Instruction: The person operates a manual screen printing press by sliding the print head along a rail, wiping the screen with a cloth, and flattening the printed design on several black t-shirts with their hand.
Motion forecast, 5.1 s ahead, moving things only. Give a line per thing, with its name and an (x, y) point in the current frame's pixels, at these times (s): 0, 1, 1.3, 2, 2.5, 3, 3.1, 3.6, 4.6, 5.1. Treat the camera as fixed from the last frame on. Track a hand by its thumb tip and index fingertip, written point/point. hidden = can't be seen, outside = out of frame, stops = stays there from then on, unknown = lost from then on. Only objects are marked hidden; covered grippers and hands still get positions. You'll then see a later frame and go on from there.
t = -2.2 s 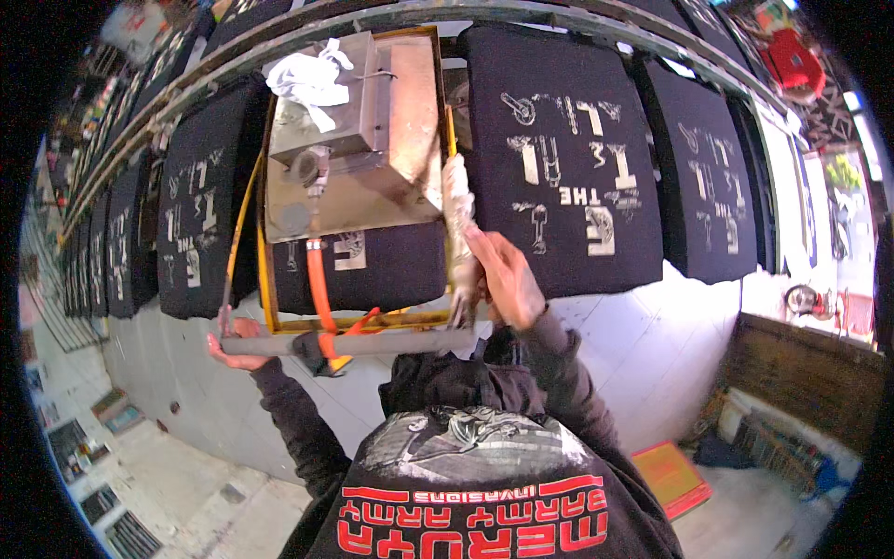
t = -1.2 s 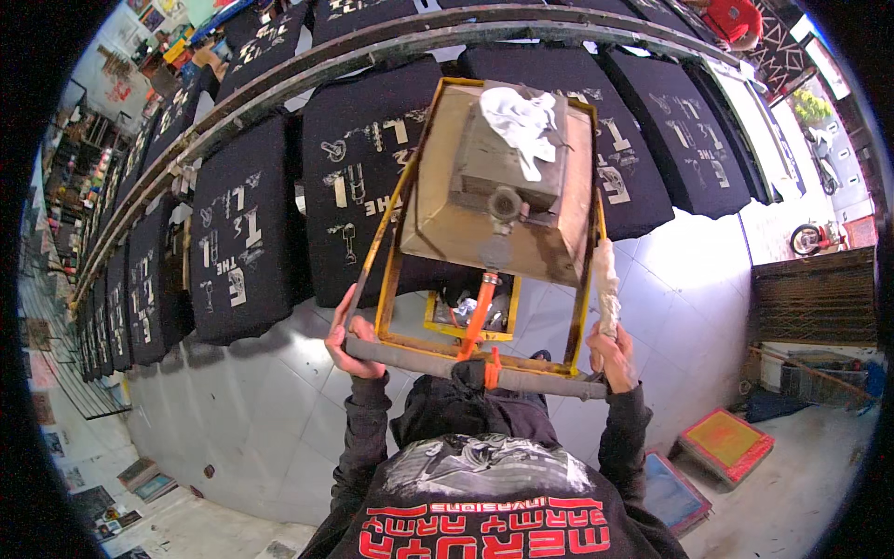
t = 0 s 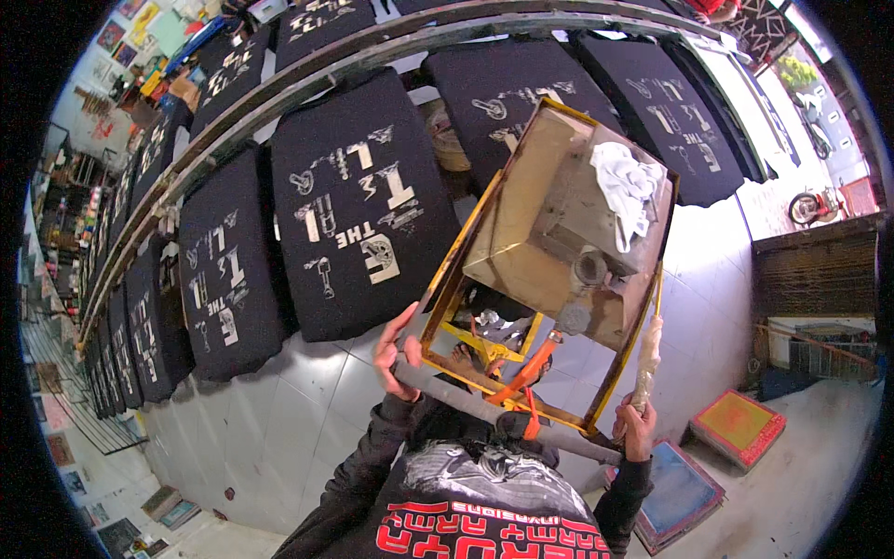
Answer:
yellow-framed metal heater unit: (570, 249) (566, 245) (563, 244) (460, 246) (394, 237) (381, 203) (380, 196) (364, 177) (364, 177) (371, 173)
left hand: (386, 348)/(409, 306) (405, 349)/(432, 331) (405, 356)/(424, 356) (363, 435)/(378, 430) (344, 441)/(361, 440) (337, 412)/(364, 402) (335, 405)/(363, 394) (298, 363)/(333, 359) (292, 365)/(318, 355) (293, 360)/(322, 348)
right hand: (623, 407)/(625, 404) (617, 400)/(620, 396) (621, 397)/(624, 393) (598, 381)/(599, 378) (564, 330)/(565, 325) (558, 269)/(559, 263) (554, 260)/(556, 254) (532, 245)/(535, 241) unknown

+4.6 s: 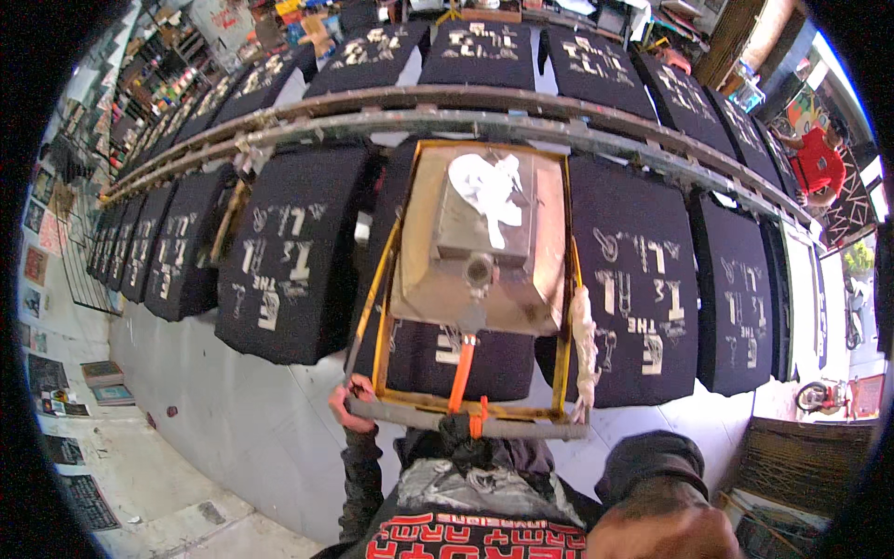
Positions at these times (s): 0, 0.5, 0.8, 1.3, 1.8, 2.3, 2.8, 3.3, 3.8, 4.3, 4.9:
yellow-framed metal heater unit: (481, 256) (490, 257) (490, 257) (480, 256) (479, 255) (453, 263) (432, 278) (394, 274) (408, 265) stops
left hand: (333, 391)/(359, 391) (338, 390)/(368, 389) (342, 389)/(372, 393) (336, 390)/(370, 392) (337, 383)/(372, 387) (317, 363)/(345, 375) (318, 399)/(331, 402) (291, 416)/(307, 416) (262, 397)/(289, 403) (234, 382)/(259, 385) (233, 381)/(259, 384)

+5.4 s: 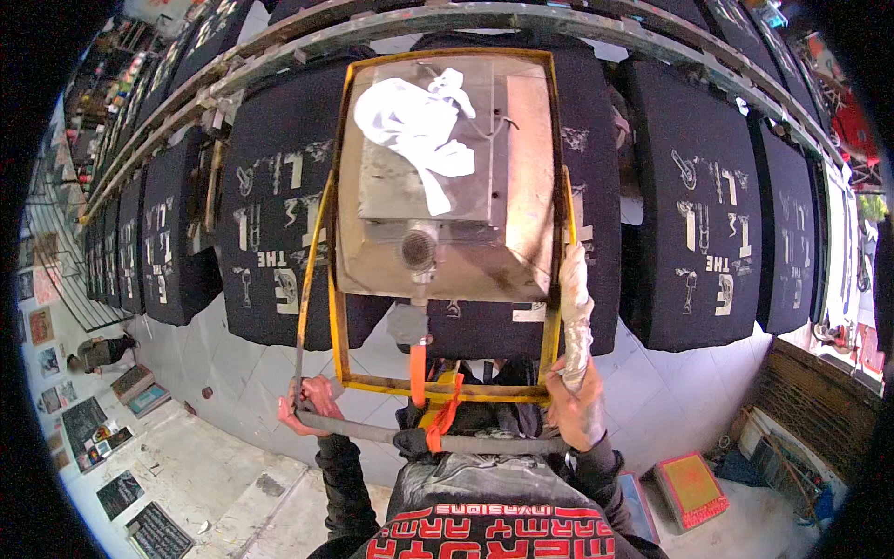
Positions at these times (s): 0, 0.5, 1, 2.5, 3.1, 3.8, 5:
yellow-framed metal heater unit: (441, 210) (436, 212) (435, 210) (436, 209) (427, 239) (474, 317) (490, 295)
left hand: (275, 401)/(307, 397) (279, 401)/(310, 398) (278, 398)/(308, 394) (288, 393)/(311, 378) (290, 368)/(302, 351) (336, 450)/(356, 442) (344, 471)/(375, 454)
right hand: (553, 375)/(559, 368) (556, 373)/(563, 366) (555, 372)/(561, 365) (557, 366)/(563, 361) (556, 352)/(563, 344) (574, 439)/(583, 433) (589, 440)/(591, 447)

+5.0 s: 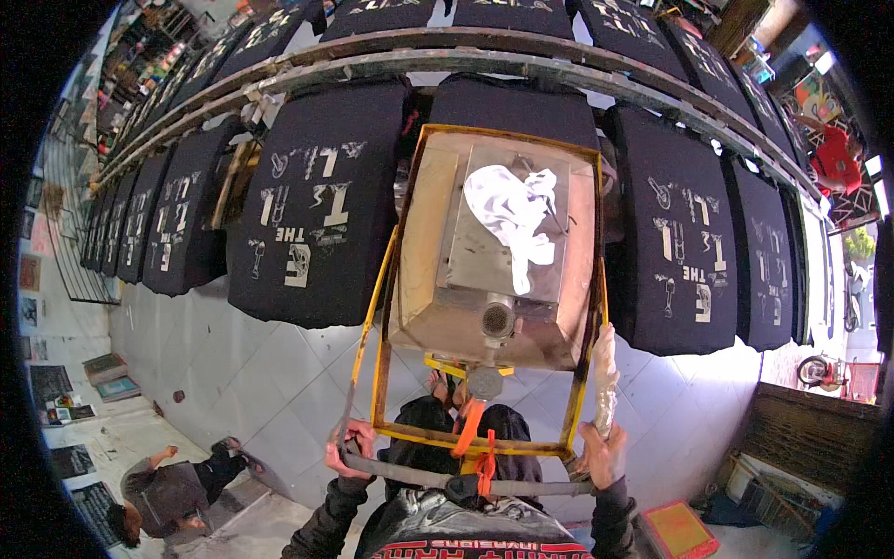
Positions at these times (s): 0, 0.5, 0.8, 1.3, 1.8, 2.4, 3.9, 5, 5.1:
yellow-framed metal heater unit: (496, 277) (496, 275) (496, 276) (498, 276) (494, 275) (495, 265) (466, 297) (496, 309) (497, 308)
left hand: (329, 446)/(363, 437) (322, 442)/(358, 432) (321, 439)/(357, 431) (349, 428)/(372, 416) (364, 415)/(351, 390) (360, 383)/(369, 363) (318, 254)/(340, 252) (334, 188)/(344, 217) (379, 164)/(391, 176)
right hand: (586, 427)/(588, 437) (586, 425)/(586, 434) (583, 426)/(582, 428) (594, 410)/(594, 412) (589, 380)/(604, 371) (597, 383)/(606, 374) (460, 442)/(473, 443) (414, 448)/(429, 454) (418, 453)/(427, 458)

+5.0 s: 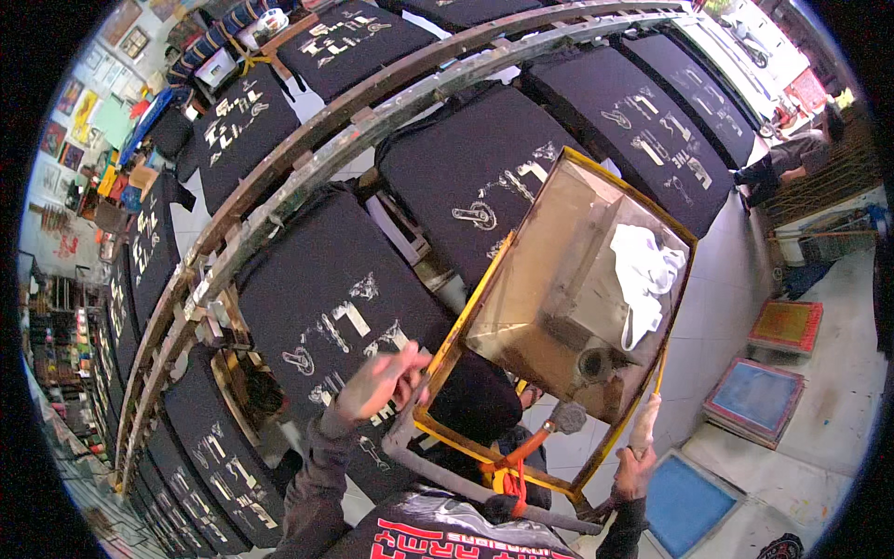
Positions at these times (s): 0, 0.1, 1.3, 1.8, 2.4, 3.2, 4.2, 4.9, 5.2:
left hand: (412, 350)/(432, 361) (425, 293)/(430, 289) (470, 253)/(474, 221) (478, 254)/(487, 223) (473, 256)/(492, 231) (471, 261)/(466, 222) (485, 213)/(493, 185) (503, 190)/(523, 171) (501, 189)/(521, 169)

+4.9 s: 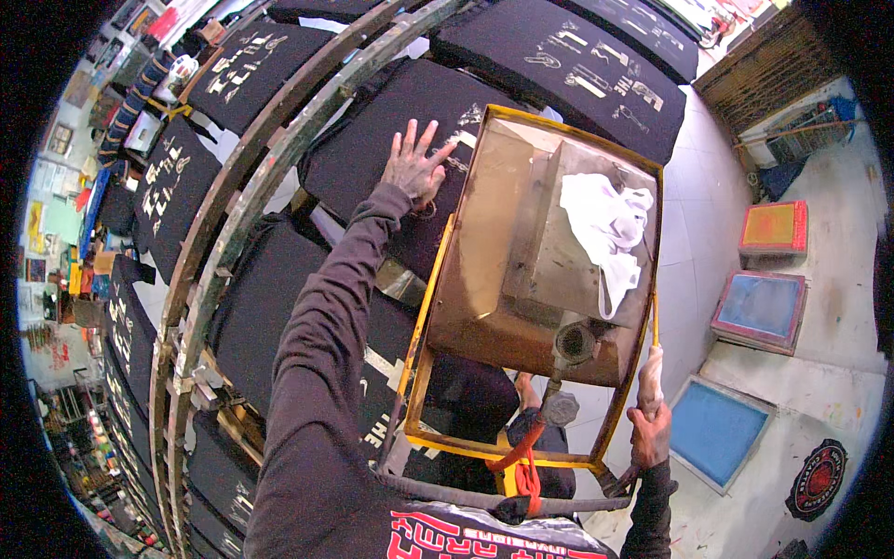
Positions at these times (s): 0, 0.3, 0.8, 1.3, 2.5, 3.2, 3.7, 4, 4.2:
yellow-framed metal heater unit: (550, 277) (546, 274) (551, 299) (563, 324) (423, 436) (388, 413) (372, 404) (373, 394) (373, 402)
left hand: (439, 168)/(455, 142) (437, 168)/(452, 140) (406, 448)/(396, 419) (421, 464)/(418, 442) outside outside/(445, 546) outside/(474, 536) (481, 556)/(476, 535) outside/(479, 540)
right hand: (634, 412)/(640, 403) (634, 408)/(638, 402) (632, 398)/(638, 397) (641, 378)/(643, 368) (565, 400)/(554, 378) (533, 380)/(521, 354) (526, 336)/(517, 320) (528, 335)/(516, 315) (524, 330)/(518, 322)

